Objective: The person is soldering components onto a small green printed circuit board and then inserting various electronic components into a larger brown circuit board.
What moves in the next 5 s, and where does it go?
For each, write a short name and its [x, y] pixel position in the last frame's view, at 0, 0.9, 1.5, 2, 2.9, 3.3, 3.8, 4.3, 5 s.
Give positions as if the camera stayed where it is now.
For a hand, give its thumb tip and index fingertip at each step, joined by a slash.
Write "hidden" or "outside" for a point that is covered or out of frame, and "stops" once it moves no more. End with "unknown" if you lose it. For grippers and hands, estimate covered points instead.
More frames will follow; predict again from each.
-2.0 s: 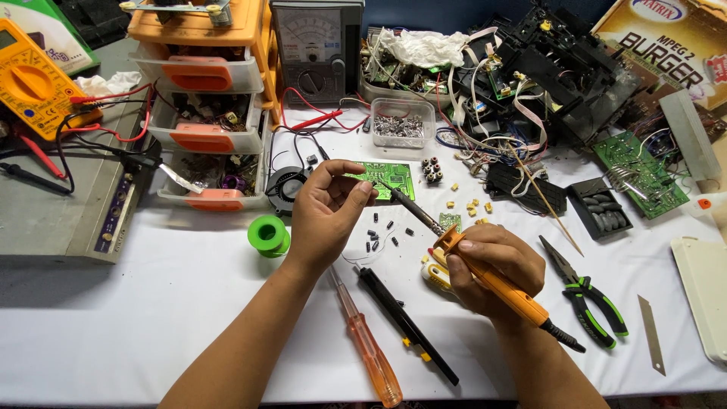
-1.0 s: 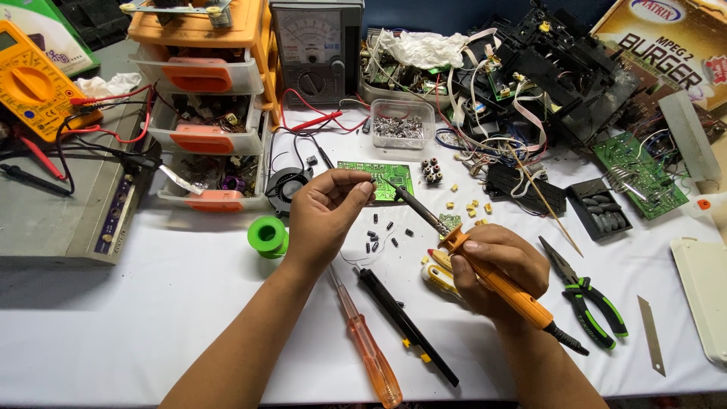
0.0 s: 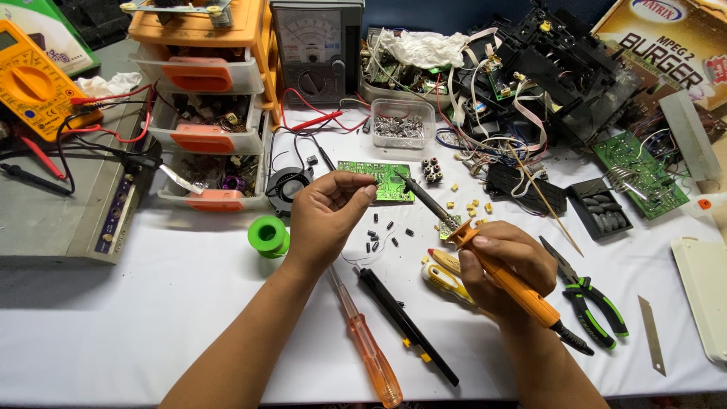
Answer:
orange soldering iron: [488, 260] [493, 258] [478, 265] [496, 255] [514, 244] [520, 243] [494, 254] [487, 257] [478, 261]
small black capacitor: [376, 183] [376, 186] [375, 184] [383, 193] [413, 239] stops
small black capacitor: [394, 242] [394, 242] [394, 242] [394, 242] [399, 241] [395, 220] [375, 183] stops
left hand: [372, 190]/[373, 178] [375, 195]/[372, 181] [374, 191]/[367, 175] [384, 202]/[379, 178] [389, 244]/[395, 237] [391, 217]/[398, 210] [371, 189]/[372, 180] [368, 187]/[369, 178] [367, 185]/[363, 170]
right hand: [464, 249]/[476, 247] [470, 250]/[483, 245] [454, 257]/[463, 251] [472, 243]/[482, 240] [489, 231]/[504, 229] [499, 231]/[513, 229] [471, 245]/[485, 241] [465, 249]/[475, 243] [454, 252]/[465, 249]

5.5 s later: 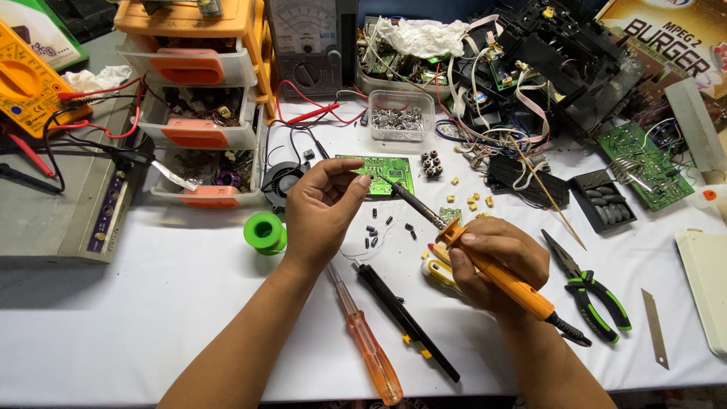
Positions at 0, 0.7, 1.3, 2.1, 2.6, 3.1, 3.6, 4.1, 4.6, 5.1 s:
orange soldering iron: [478, 256] [475, 257] [475, 259] [476, 258] [472, 261] [473, 261] [475, 262] [474, 260] [478, 256] [500, 239]
small black capacitor: [370, 176] hidden hidden hidden hidden hidden [369, 177] [369, 176] [370, 177] [390, 208]
left hand: [365, 179]/[362, 164] [363, 177]/[362, 162] [361, 176]/[362, 163] [364, 178]/[363, 162] [364, 179]/[362, 163] [363, 178]/[362, 162] [366, 181]/[361, 161] [368, 181]/[361, 161] [369, 183]/[362, 163] [403, 244]/[419, 222]
right hand: [454, 246]/[463, 243] [451, 247]/[461, 244] [450, 249]/[459, 246] [451, 248]/[463, 245] [449, 249]/[457, 248] [449, 250]/[458, 246] [450, 250]/[460, 246] [450, 248]/[459, 245] [452, 246]/[461, 242] [479, 227]/[494, 222]

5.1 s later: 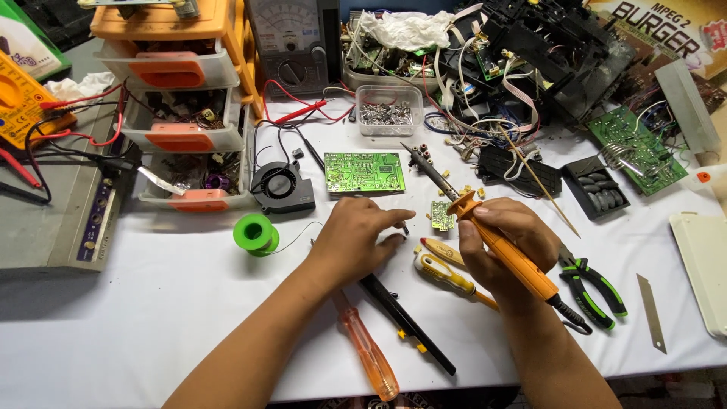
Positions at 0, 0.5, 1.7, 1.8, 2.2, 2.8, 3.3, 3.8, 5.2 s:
orange soldering iron: [486, 231] [490, 229] [462, 252] [462, 253] [461, 253] [459, 253] [459, 251] [491, 229] [478, 245]
small black capacitor: [376, 204] [396, 230] stops
small black capacitor: hidden hidden [356, 168] [356, 168] [359, 171] [358, 170] [358, 171] hidden [384, 229]
small black capacitor: [363, 209] [363, 209] [363, 209] [363, 209] [363, 209] [363, 209] [363, 209] hidden [359, 175]
left hand: [394, 239]/[408, 216] [377, 221]/[384, 213] [356, 173]/[352, 164] [356, 174]/[352, 164] [360, 177]/[354, 167] [357, 175]/[353, 166] [358, 175]/[354, 167] [392, 228]/[394, 224] [358, 181]/[357, 174]
right hand: [465, 219]/[480, 214] [468, 217]/[480, 212] [437, 241]/[448, 237] [436, 242]/[447, 238] [436, 242]/[445, 238] [434, 243]/[442, 238] [434, 241]/[445, 237] [471, 217]/[483, 214] [455, 235]/[466, 233]

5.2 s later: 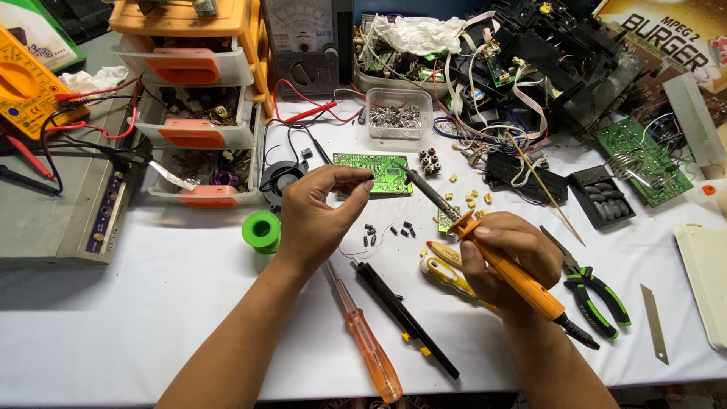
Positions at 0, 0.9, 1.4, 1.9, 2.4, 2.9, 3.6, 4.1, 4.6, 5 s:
orange soldering iron: [490, 250] [476, 259] [476, 259] [481, 254] [498, 240] [500, 241] [498, 242] [494, 249] [487, 253] [480, 258]
small black capacitor: [371, 177] [372, 179] [372, 179] [373, 177] [382, 210] [389, 238] stops
small black capacitor: [368, 227] [368, 227] [368, 227] [368, 227] hidden hidden [363, 220] [372, 177] [368, 170] [368, 170]
left hand: [370, 183]/[371, 175] [370, 184]/[371, 174] [371, 183]/[370, 175] [370, 183]/[368, 176] [398, 234]/[402, 231] [367, 231]/[373, 229] [366, 226]/[368, 221] [368, 178]/[372, 173] [366, 174]/[366, 167] [369, 178]/[365, 169]
right hand: [466, 239]/[478, 238] [452, 247]/[461, 244] [453, 246]/[461, 244] [457, 243]/[466, 240] [478, 228]/[490, 224] [476, 229]/[490, 224] [477, 231]/[493, 229] [469, 237]/[483, 235] [461, 242]/[474, 240] [454, 245]/[464, 242]

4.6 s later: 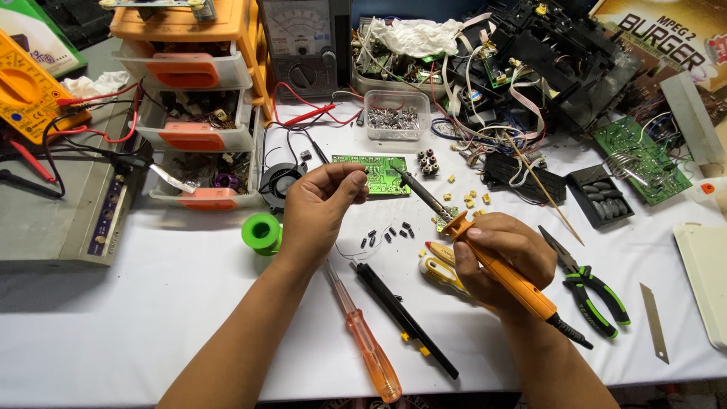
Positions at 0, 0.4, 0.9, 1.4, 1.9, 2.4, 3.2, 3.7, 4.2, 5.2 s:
orange soldering iron: [483, 251] [475, 257] [469, 259] [468, 259] [469, 259] [466, 259] [466, 260] [464, 260] [463, 261] [486, 245]
left hand: [363, 175]/[363, 168] [366, 179]/[362, 169] [366, 180]/[363, 170] [362, 182]/[363, 172] [361, 182]/[360, 171] [361, 182]/[347, 178] [359, 179]/[347, 178] [360, 180]/[348, 180] [359, 180]/[347, 179] [390, 235]/[398, 216]
right hand: [457, 240]/[469, 239] [450, 244]/[460, 241] [446, 247]/[455, 243] [444, 247]/[453, 243] [447, 246]/[455, 244] [442, 245]/[452, 244] [442, 247]/[449, 245] [440, 247]/[447, 246] [440, 247]/[447, 246] [462, 235]/[474, 231]

